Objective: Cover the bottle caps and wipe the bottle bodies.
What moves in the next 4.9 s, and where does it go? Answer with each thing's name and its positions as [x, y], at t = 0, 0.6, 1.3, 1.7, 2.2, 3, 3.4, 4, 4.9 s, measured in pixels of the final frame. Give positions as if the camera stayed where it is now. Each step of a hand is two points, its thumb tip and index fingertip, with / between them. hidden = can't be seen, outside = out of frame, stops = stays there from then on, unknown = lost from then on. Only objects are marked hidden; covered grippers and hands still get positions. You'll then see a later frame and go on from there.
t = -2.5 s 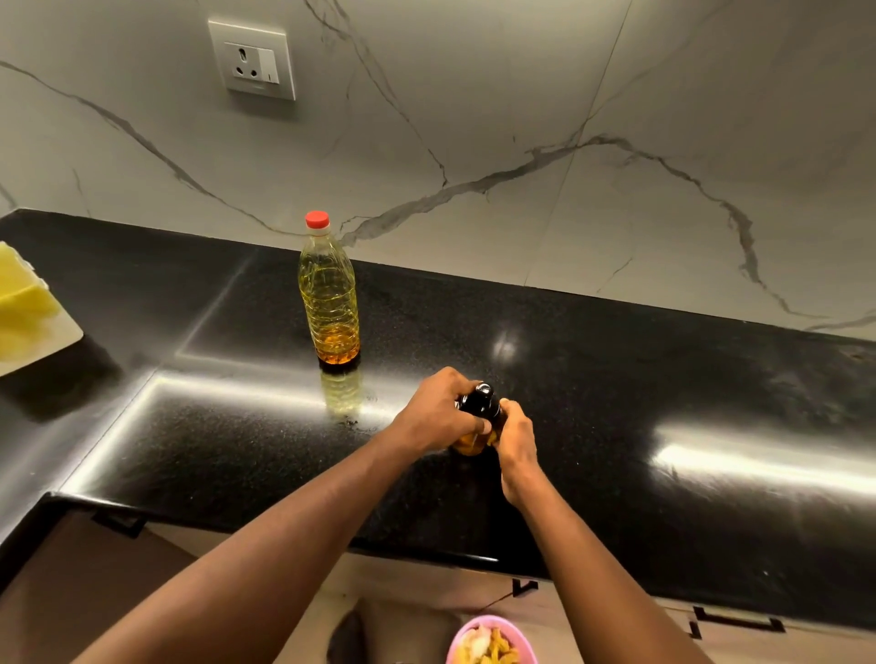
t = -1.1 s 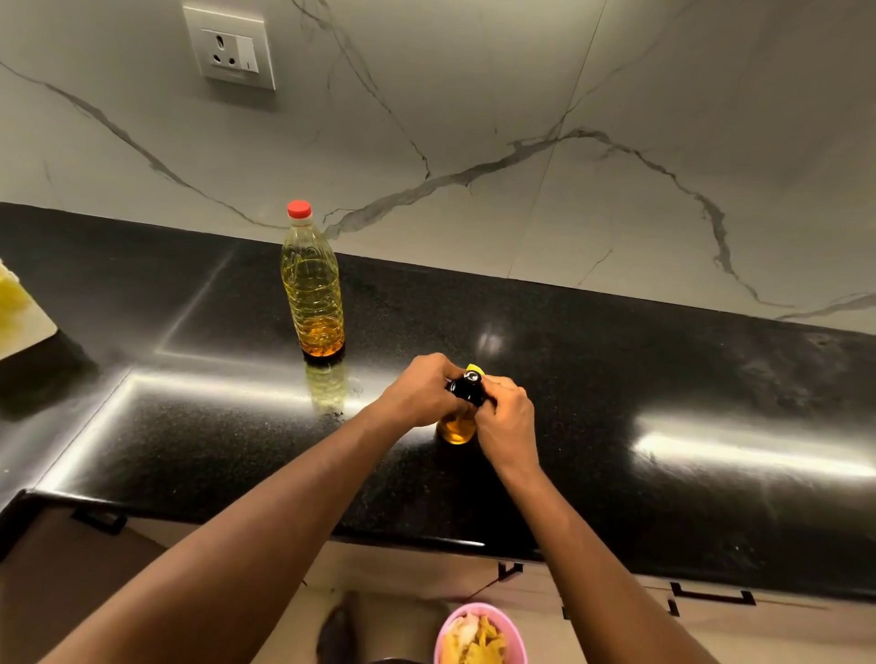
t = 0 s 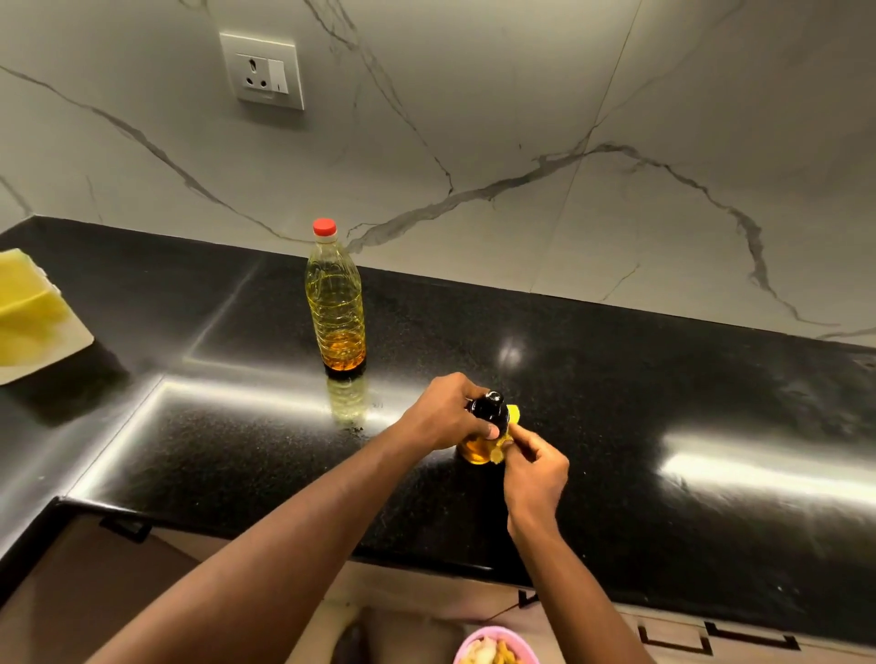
small amber bottle with black cap: [483, 427] [485, 429] [484, 430] [483, 430] [485, 428] [485, 426] [492, 414] [494, 395] [516, 397]
yellow wiping tissue: [506, 433] [504, 445] [503, 446] [504, 437] [499, 447] [537, 473] [512, 450] [494, 443] [527, 450]
left hand: [495, 432]/[491, 402] [496, 434]/[492, 408] [497, 434]/[494, 411] [497, 432]/[495, 415] [496, 433]/[494, 405] [510, 449]/[490, 413] [519, 432]/[502, 403] [525, 417]/[504, 390] [549, 421]/[524, 392]
right hand: [506, 444]/[507, 423] [517, 410]/[484, 440] [526, 402]/[476, 418] [519, 411]/[484, 405] [505, 423]/[483, 440] [542, 460]/[532, 448] [528, 445]/[501, 430] [558, 415]/[495, 418] [596, 423]/[530, 426]

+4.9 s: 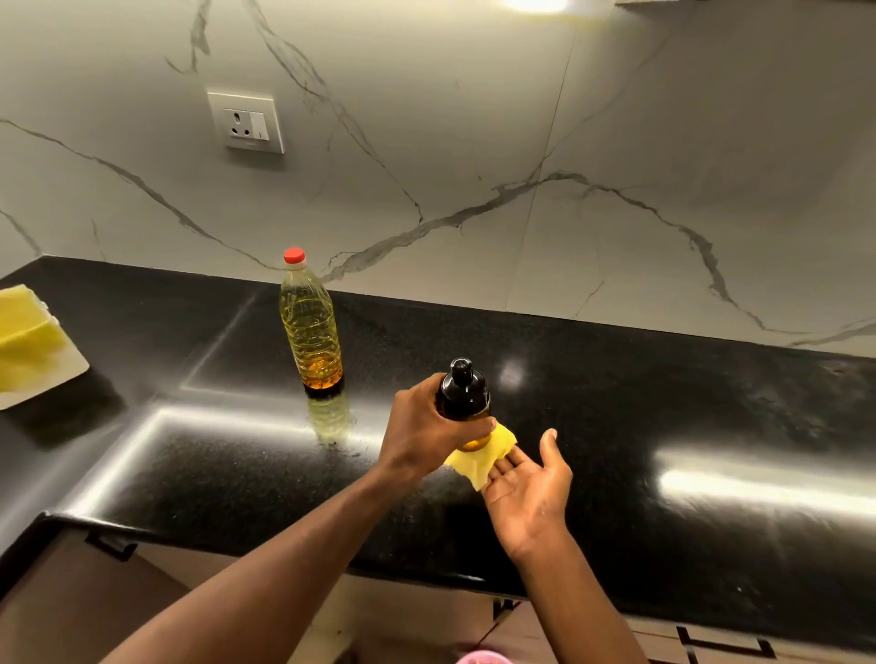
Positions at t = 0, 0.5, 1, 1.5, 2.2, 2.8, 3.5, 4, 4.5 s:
small amber bottle with black cap: [464, 404] [456, 402] [464, 418] [479, 423] [467, 421] [453, 406] [444, 397] [439, 399] [461, 414]
yellow wiping tissue: [482, 456] [480, 454] [489, 435] [477, 474] [477, 474] [476, 458] [462, 452] [454, 456] [484, 445]
left hand: [494, 425]/[473, 399] [486, 424]/[466, 398] [487, 440]/[474, 403] [502, 451]/[490, 407] [496, 448]/[478, 414] [480, 431]/[462, 404] [471, 421]/[451, 389] [467, 422]/[447, 387] [492, 440]/[470, 401]
right hand: [544, 427]/[486, 433] [513, 431]/[473, 426] [517, 391]/[456, 411] [524, 425]/[459, 445] [532, 445]/[480, 456] [507, 445]/[470, 438] [513, 425]/[468, 439] [493, 422]/[450, 426] [501, 391]/[444, 418]

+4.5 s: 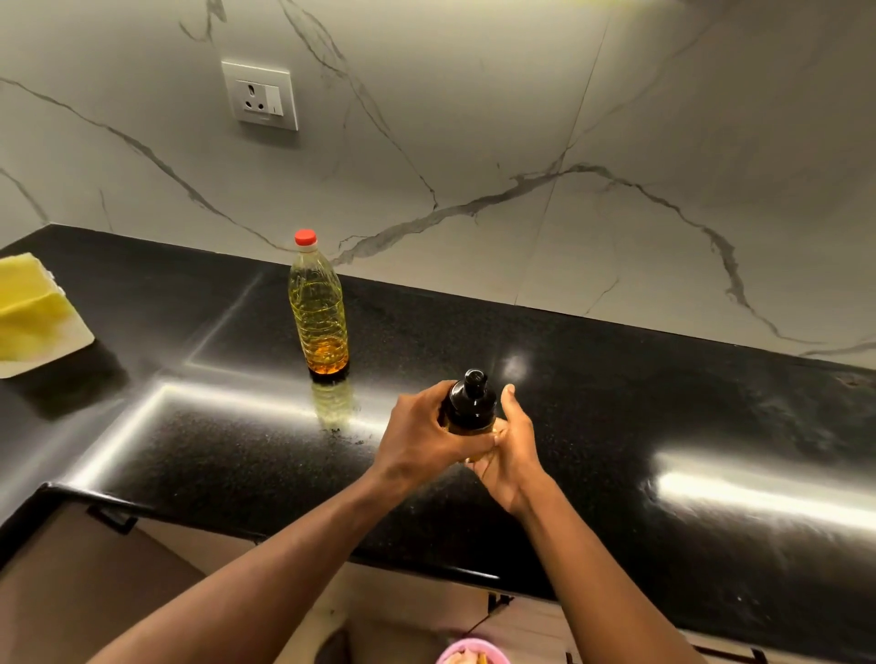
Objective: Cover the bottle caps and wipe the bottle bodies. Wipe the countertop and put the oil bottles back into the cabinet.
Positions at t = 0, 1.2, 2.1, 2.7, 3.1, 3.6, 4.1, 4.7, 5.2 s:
small amber bottle with black cap: [469, 409] [443, 398] [399, 360] stops
yellow wiping tissue: [490, 441] [454, 445] [454, 405] [471, 414] [507, 408] [553, 488] [533, 508] [502, 482] [441, 469]
left hand: [499, 438]/[479, 396] [470, 419]/[452, 391] [421, 367]/[402, 347] [414, 377]/[358, 340] [433, 433]/[420, 397] [452, 473]/[437, 447] [449, 478]/[433, 449] [435, 470]/[426, 446] [366, 453]/[351, 434]
right hand: [510, 387]/[450, 412] [473, 410]/[443, 419] [471, 396]/[462, 395] [472, 405]/[475, 408] [526, 429]/[511, 406] [521, 517]/[547, 474] [506, 556]/[514, 499] [473, 531]/[479, 476] [404, 515]/[423, 458]

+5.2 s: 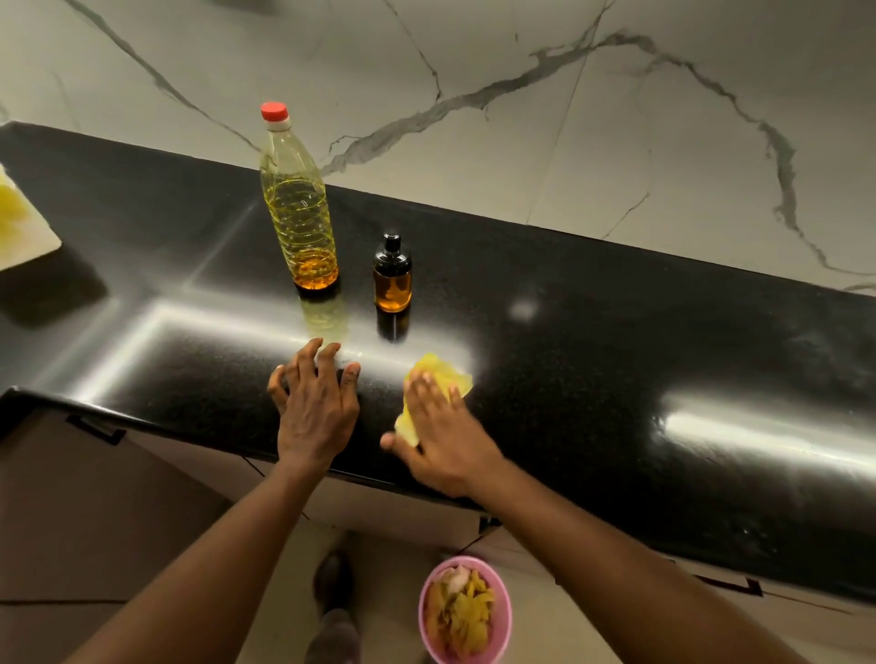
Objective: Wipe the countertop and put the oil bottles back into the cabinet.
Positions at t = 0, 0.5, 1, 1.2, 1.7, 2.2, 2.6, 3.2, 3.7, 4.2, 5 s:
yellow wiping tissue: [433, 390] [425, 359] [439, 368] [328, 359] [321, 324] [259, 343] [79, 374] [125, 378] [301, 344] [436, 367] [439, 393]
left hand: [351, 370]/[337, 351] [342, 368]/[330, 351] [306, 367]/[299, 349] [252, 357]/[247, 341] [180, 366]/[188, 342] [131, 362]/[140, 338] [80, 366]/[94, 341] [132, 367]/[149, 342] [237, 388]/[245, 358] [309, 388]/[308, 357] [393, 399]/[379, 370]
right hand: [390, 434]/[414, 379] [384, 392]/[411, 348] [409, 394]/[435, 358] [303, 394]/[334, 351] [297, 353]/[341, 319] [252, 373]/[306, 338] [87, 433]/[131, 378] [126, 433]/[183, 379] [284, 366]/[326, 331] [403, 382]/[445, 355] [401, 427]/[426, 385]

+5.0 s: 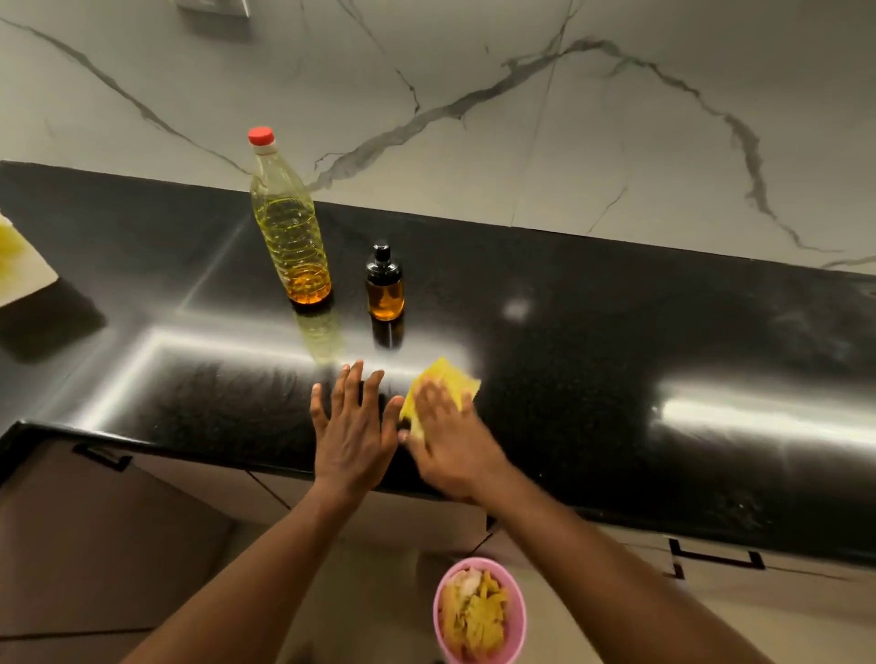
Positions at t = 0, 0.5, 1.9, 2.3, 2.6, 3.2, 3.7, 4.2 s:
yellow wiping tissue: [439, 392] [505, 357] outside [488, 660] [491, 663] [491, 663] hidden hidden
left hand: [395, 402]/[380, 375] [396, 402]/[379, 373] outside [467, 637]/[467, 621] [459, 635]/[459, 618] [486, 608]/[470, 540] unknown
right hand: [405, 428]/[426, 387] [473, 375]/[493, 348] outside [499, 643]/[499, 626] [507, 652]/[506, 616] [502, 615]/[526, 529] unknown

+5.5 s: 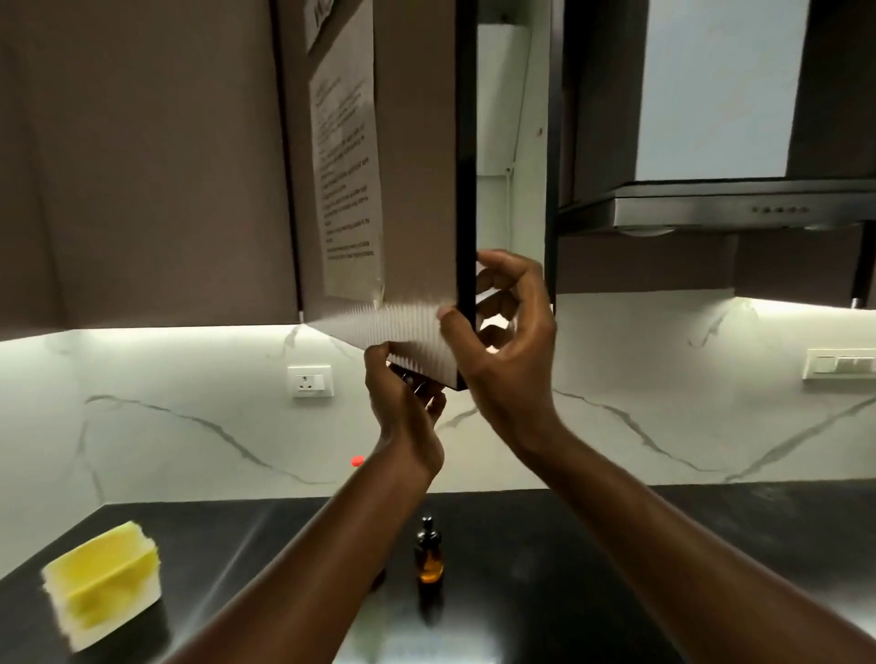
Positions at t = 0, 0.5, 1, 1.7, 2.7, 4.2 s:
small amber bottle with black cap: [428, 552] [428, 552] [428, 552] [428, 552] [432, 491] [472, 257]
tall plastic oil bottle with red cap: [361, 479] [361, 479] [361, 479] [361, 479] [373, 472] [389, 222]
brown cabinet door with paper notices: [383, 171] [259, 328] stops
right hand: [446, 308]/[482, 258] [267, 407]/[290, 361] [401, 438]/[417, 399] [406, 542]/[440, 500] [413, 507]/[433, 483] [455, 268]/[475, 254]

